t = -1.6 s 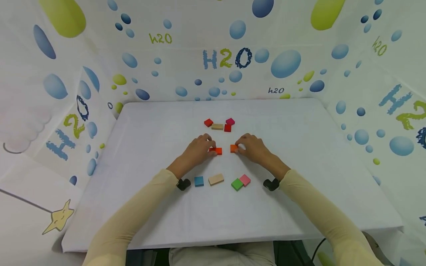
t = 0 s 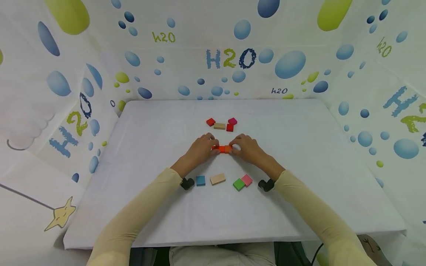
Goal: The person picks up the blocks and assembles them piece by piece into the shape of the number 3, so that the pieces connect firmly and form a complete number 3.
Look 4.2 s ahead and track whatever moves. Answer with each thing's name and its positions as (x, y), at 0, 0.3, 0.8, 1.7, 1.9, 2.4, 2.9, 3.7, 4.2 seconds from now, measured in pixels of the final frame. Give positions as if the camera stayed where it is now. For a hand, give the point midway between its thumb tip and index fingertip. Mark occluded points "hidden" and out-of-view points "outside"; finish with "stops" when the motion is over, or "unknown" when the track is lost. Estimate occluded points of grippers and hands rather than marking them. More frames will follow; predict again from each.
dark red square block: (230, 127) (230, 127) (230, 127) (230, 128) (230, 128) (231, 134) (232, 141) stops
right hand: (224, 149) (223, 149) (228, 130) (226, 127) (226, 127) (227, 132) (228, 139) stops

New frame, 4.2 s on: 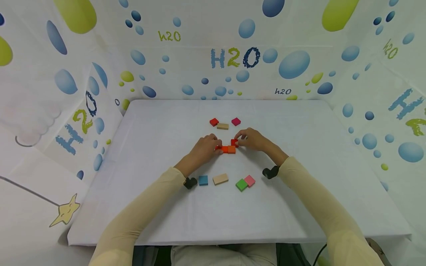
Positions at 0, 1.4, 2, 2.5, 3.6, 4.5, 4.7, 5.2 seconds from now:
magenta square block: (236, 121) (236, 121) (236, 125) (235, 131) (233, 134) stops
right hand: (231, 141) (233, 120) (234, 125) (233, 131) (232, 135) (232, 130) (230, 127) (222, 124)

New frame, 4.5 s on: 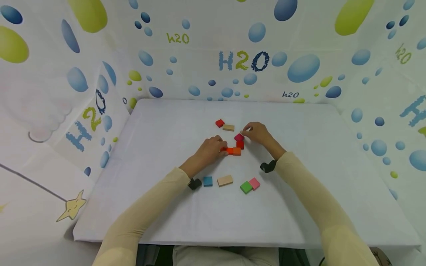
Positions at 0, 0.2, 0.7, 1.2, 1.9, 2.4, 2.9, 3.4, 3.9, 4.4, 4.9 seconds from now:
right hand: (237, 133) (235, 129) (227, 126) (226, 128) (226, 133) (226, 134) (227, 134) (227, 131) (222, 124) (216, 122) (215, 124)

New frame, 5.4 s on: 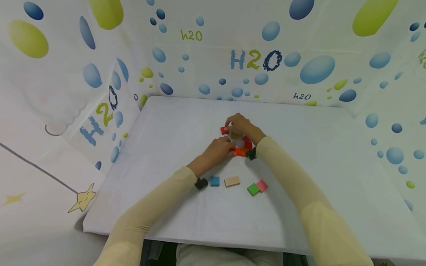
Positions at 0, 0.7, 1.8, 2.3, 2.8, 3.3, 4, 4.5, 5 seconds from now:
pink square block: (262, 185) (262, 185) (262, 185) (262, 185) (262, 185) (263, 185) (256, 166) (251, 160) (249, 158)
right hand: (221, 129) (221, 133) (230, 129) (241, 133) (256, 169) (258, 185) (253, 166) (247, 160) (247, 158)

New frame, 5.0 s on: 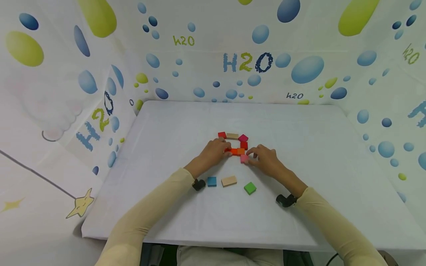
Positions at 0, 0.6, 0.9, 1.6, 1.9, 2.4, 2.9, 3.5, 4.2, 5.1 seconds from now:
green square block: (250, 188) (250, 188) (250, 188) (248, 180) (247, 173) (247, 170) stops
right hand: (242, 158) (245, 176) (247, 187) (246, 182) (244, 177) (243, 173) (242, 171) (242, 171) (242, 171) (238, 170)

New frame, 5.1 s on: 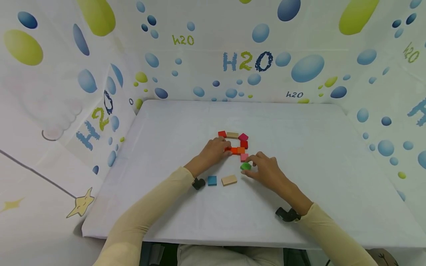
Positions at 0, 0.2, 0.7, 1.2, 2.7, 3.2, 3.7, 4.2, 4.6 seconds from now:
plain wooden rectangular block: (229, 180) (229, 180) (229, 180) (230, 172) (233, 169) hidden hidden hidden hidden
blue square block: (212, 180) (212, 180) (212, 180) (212, 180) (212, 180) (212, 180) (212, 179) (217, 171) (219, 169)
right hand: (238, 169) (232, 175) (227, 181) (229, 173) (232, 171) (216, 177) (210, 180) (214, 174) (216, 171)

